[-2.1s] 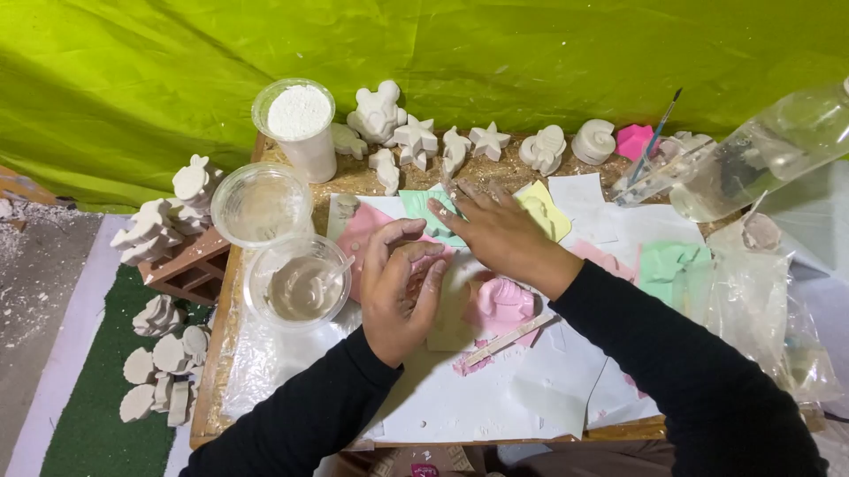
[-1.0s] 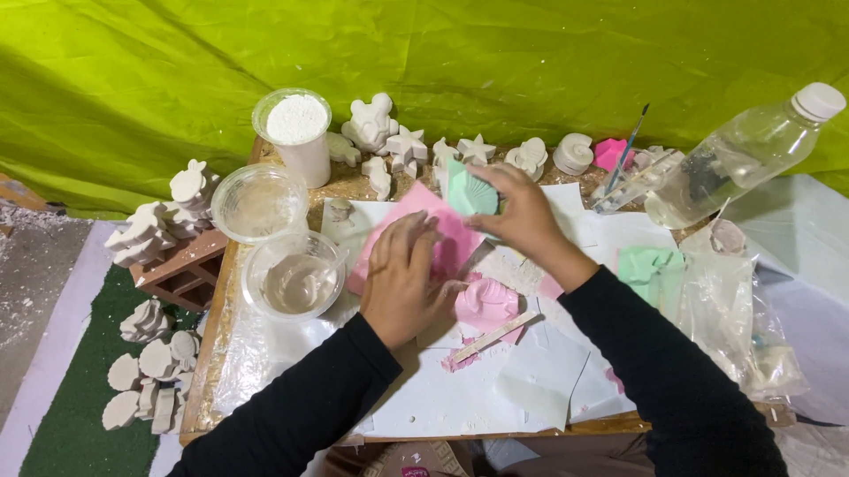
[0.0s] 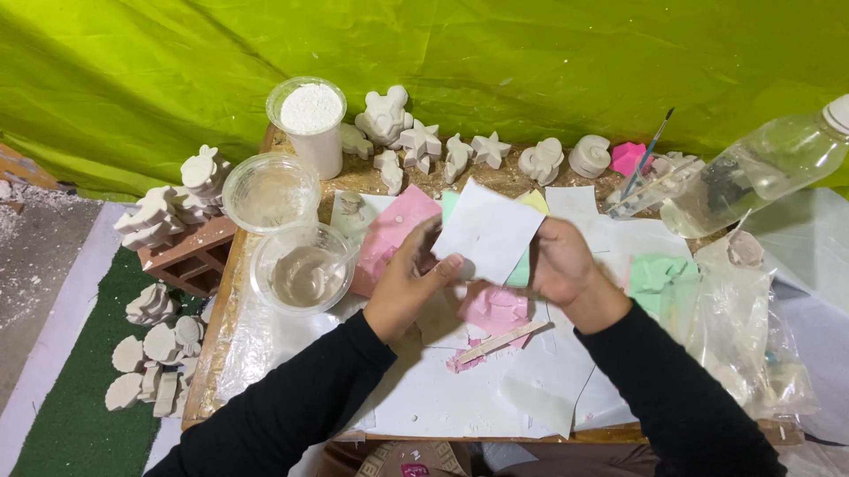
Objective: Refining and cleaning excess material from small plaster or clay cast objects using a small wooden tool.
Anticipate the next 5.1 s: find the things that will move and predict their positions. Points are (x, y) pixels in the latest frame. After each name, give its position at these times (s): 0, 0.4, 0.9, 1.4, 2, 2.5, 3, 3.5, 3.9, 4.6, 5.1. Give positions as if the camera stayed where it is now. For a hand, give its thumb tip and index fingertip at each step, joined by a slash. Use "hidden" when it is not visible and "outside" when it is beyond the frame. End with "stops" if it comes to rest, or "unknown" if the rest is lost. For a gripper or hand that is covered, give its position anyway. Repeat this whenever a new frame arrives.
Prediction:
mint green shell mold with plaster cast: (515, 265) (435, 240) (459, 275) (468, 254) (452, 258) (457, 257) (463, 253) (447, 241) (437, 239) (463, 270) (466, 276)
small white paper square: (487, 231) (464, 243) (485, 254) (466, 250) (489, 234) (478, 222) (568, 181) (581, 237) (595, 294) stops
small pink silicone mold: (495, 307) (495, 307) (495, 307) (495, 307) (495, 307) (495, 307) (495, 307) (495, 307) (497, 293) (557, 256) (541, 266)
left hand: (453, 255)/(438, 215) (464, 252)/(454, 238) (441, 239)/(470, 236) (438, 245)/(460, 233) (437, 239)/(457, 221) (440, 245)/(453, 220) (437, 239)/(464, 220) (421, 225)/(460, 214) (403, 219)/(439, 210) (430, 247)/(468, 246) (437, 251)/(470, 253)
right hand: (505, 218)/(468, 212) (517, 213)/(497, 208) (502, 239)/(512, 233) (494, 289)/(498, 291) (525, 237)/(531, 233) (479, 274)/(483, 273) (606, 194)/(609, 195) (537, 320)/(533, 302) (500, 305)/(503, 271) (565, 252)/(551, 236) (550, 249)/(531, 243)

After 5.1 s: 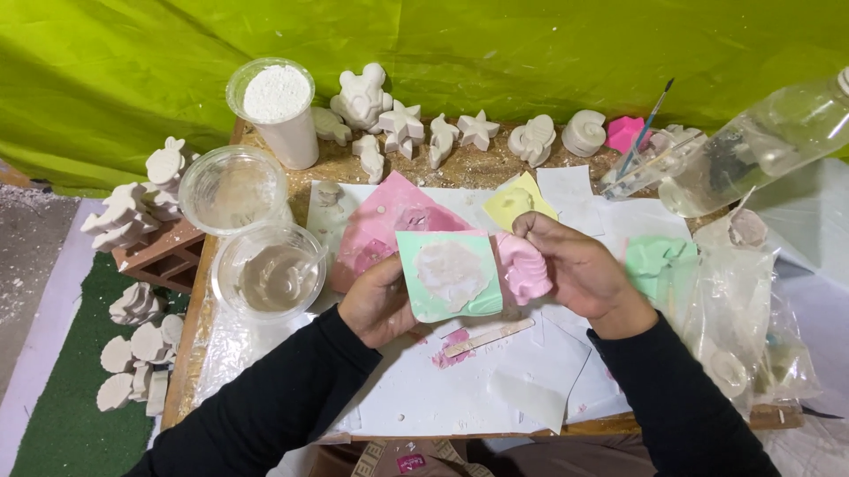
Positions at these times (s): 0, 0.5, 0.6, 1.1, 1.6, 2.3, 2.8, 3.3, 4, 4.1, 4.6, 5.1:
mint green shell mold with plaster cast: (450, 273) (449, 271) (451, 272) (453, 269) (433, 242) (423, 235) (424, 246) (432, 252) (438, 247) (441, 247) (441, 239) (438, 237)
small pink silicone mold: (523, 268) (527, 256) (527, 254) (524, 253) (611, 207) (560, 258) stops
flat wooden stick: (488, 337) (488, 337) (488, 337) (488, 337) (488, 337) (488, 337) (524, 325) (485, 227) (466, 236) (467, 233) (468, 230) (460, 241)
left hand: (417, 248)/(454, 248) (419, 247)/(453, 244) (421, 252)/(454, 249) (424, 248)/(456, 244) (406, 233)/(433, 213) (391, 217)/(423, 204) (399, 220)/(435, 217) (394, 218)/(441, 218) (411, 249)/(432, 211) (420, 268)/(435, 209) (434, 251)/(433, 202) (430, 248)/(425, 200)
right hand: (537, 243)/(516, 236) (517, 259)/(516, 243) (517, 250)/(522, 237) (509, 242)/(517, 223) (631, 196)/(630, 223) (506, 327)/(494, 306) (545, 331)/(537, 319) (505, 247)/(488, 227) (487, 256)/(475, 229) (487, 256)/(478, 232) (487, 258)/(479, 232) (478, 272)/(469, 245)

